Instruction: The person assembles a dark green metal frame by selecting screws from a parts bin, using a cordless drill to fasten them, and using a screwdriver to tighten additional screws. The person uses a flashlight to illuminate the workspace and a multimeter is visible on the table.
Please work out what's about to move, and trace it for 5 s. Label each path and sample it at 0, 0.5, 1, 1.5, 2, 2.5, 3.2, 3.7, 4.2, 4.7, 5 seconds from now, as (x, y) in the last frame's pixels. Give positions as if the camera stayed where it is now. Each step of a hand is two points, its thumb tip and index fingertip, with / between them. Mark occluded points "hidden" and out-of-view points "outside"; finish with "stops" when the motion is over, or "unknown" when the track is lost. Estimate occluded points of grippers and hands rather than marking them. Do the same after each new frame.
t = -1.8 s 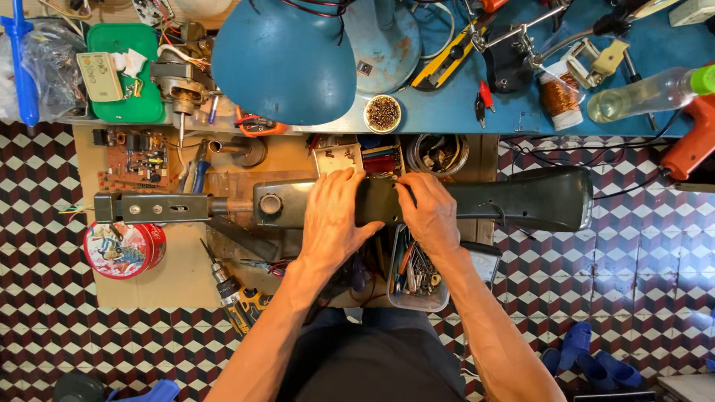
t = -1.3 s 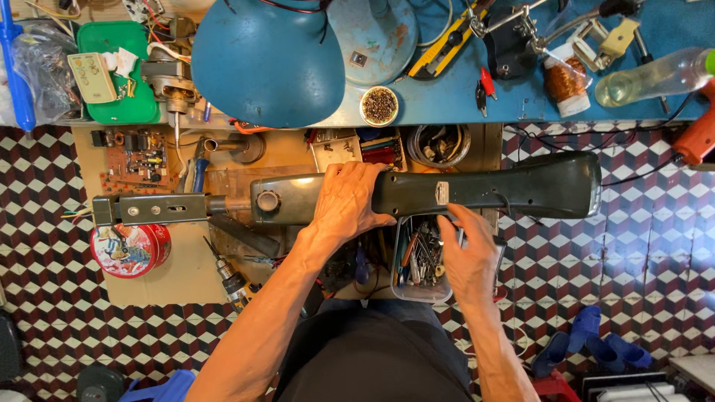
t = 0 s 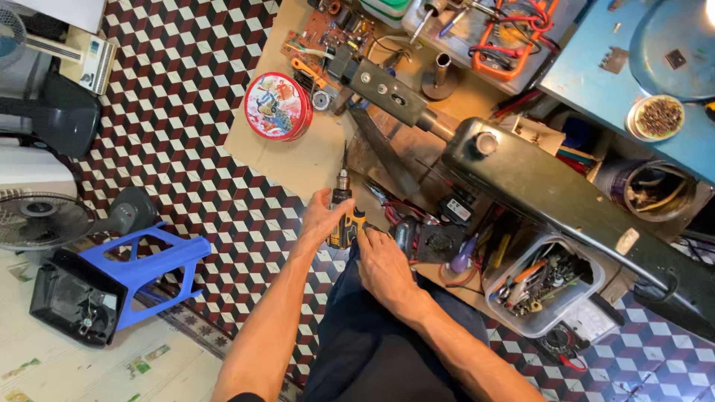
dark green metal frame (fan stand column): (553, 198) (553, 198) (553, 198) (605, 192) (618, 187) (608, 214) (591, 230) (590, 234) (592, 229) (594, 225) (579, 221)
yellow and black cordless drill: (342, 220) (328, 243) outside outside outside outside outside outside (699, 309) (689, 306) (688, 301)
left hand: (351, 201)/(325, 188) (344, 208)/(322, 208) (573, 256)/(608, 207) (560, 212)/(619, 162) (575, 208)/(636, 151) (571, 240)/(624, 180) (560, 256)/(611, 203) (556, 258)/(602, 202) (554, 256)/(603, 200) (558, 255)/(595, 197) (561, 254)/(594, 205)
right hand: (362, 257)/(361, 232) (357, 257)/(358, 207) (636, 360)/(660, 348) outside outside outside outside (682, 372)/(683, 367) (650, 337)/(651, 324) (636, 331)/(643, 311) (632, 326)/(637, 310)

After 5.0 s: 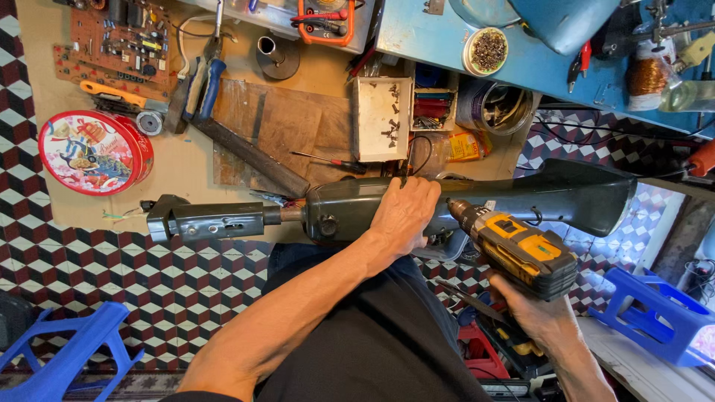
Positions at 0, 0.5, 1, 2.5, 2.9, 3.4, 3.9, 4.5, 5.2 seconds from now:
yellow and black cordless drill: (521, 250) (519, 264) (519, 266) (508, 275) (506, 279) (505, 285) (497, 273) stops
left hand: (421, 241)/(431, 188) (420, 239)/(431, 183) (417, 240)/(430, 184) (428, 233)/(419, 182) (428, 234)/(417, 183) stops
right hand: (490, 282)/(494, 260) (489, 292)/(496, 266) (490, 291)/(495, 270) (479, 298)/(482, 277) (481, 309)/(475, 287) (479, 313)/(475, 295) (471, 288)/(472, 269) (473, 297)/(476, 270) (471, 292)/(472, 265)

